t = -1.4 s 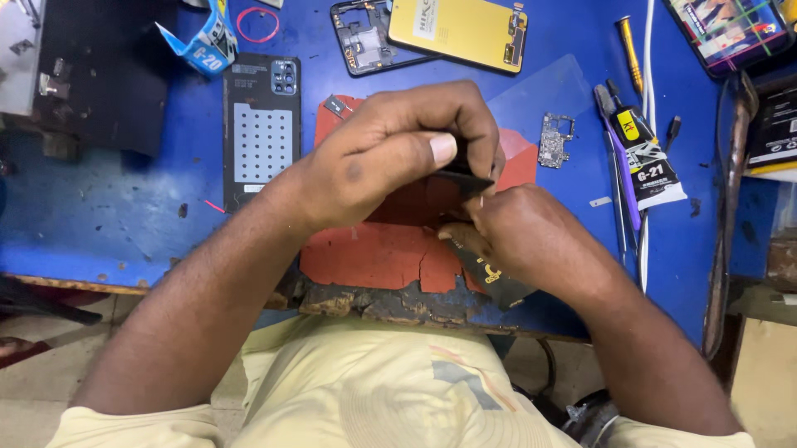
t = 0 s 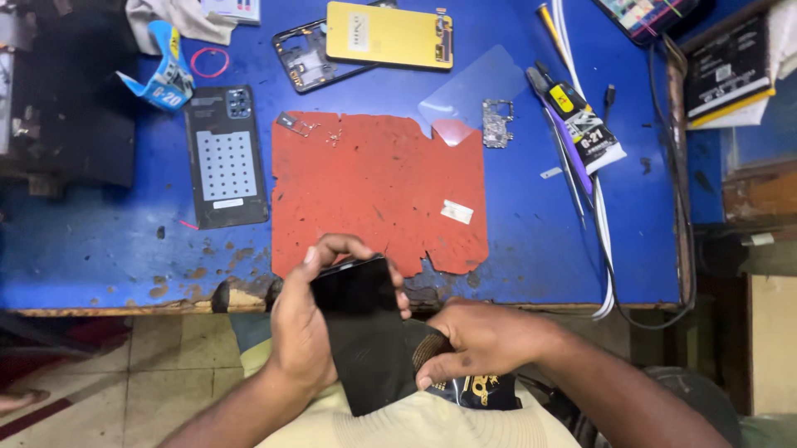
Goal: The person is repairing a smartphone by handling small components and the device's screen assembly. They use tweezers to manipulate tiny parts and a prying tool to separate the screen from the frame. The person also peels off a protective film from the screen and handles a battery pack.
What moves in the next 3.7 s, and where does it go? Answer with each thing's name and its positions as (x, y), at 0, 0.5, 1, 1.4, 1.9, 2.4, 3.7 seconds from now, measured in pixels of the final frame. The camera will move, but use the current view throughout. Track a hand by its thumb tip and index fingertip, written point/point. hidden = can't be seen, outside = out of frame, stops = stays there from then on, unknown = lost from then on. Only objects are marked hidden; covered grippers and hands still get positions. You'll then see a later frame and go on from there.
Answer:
black smartphone screen assembly: (365, 336) (342, 336) (339, 336) (338, 326) (326, 316) (348, 311) (349, 298)
black and gold prying card: (458, 371) (453, 370) (444, 363) (447, 358) (454, 370) (454, 361) (450, 356)
left hand: (313, 247)/(361, 257) (270, 276)/(319, 266) (263, 278)/(314, 265) (255, 274)/(306, 255) (237, 264)/(285, 247) (268, 253)/(314, 239) (263, 256)/(310, 236)
right hand: (422, 386)/(437, 378) (419, 378)/(435, 368) (407, 361)/(410, 339) (410, 375)/(397, 312) (416, 395)/(395, 325) (414, 373)/(402, 310) (408, 351)/(396, 293)

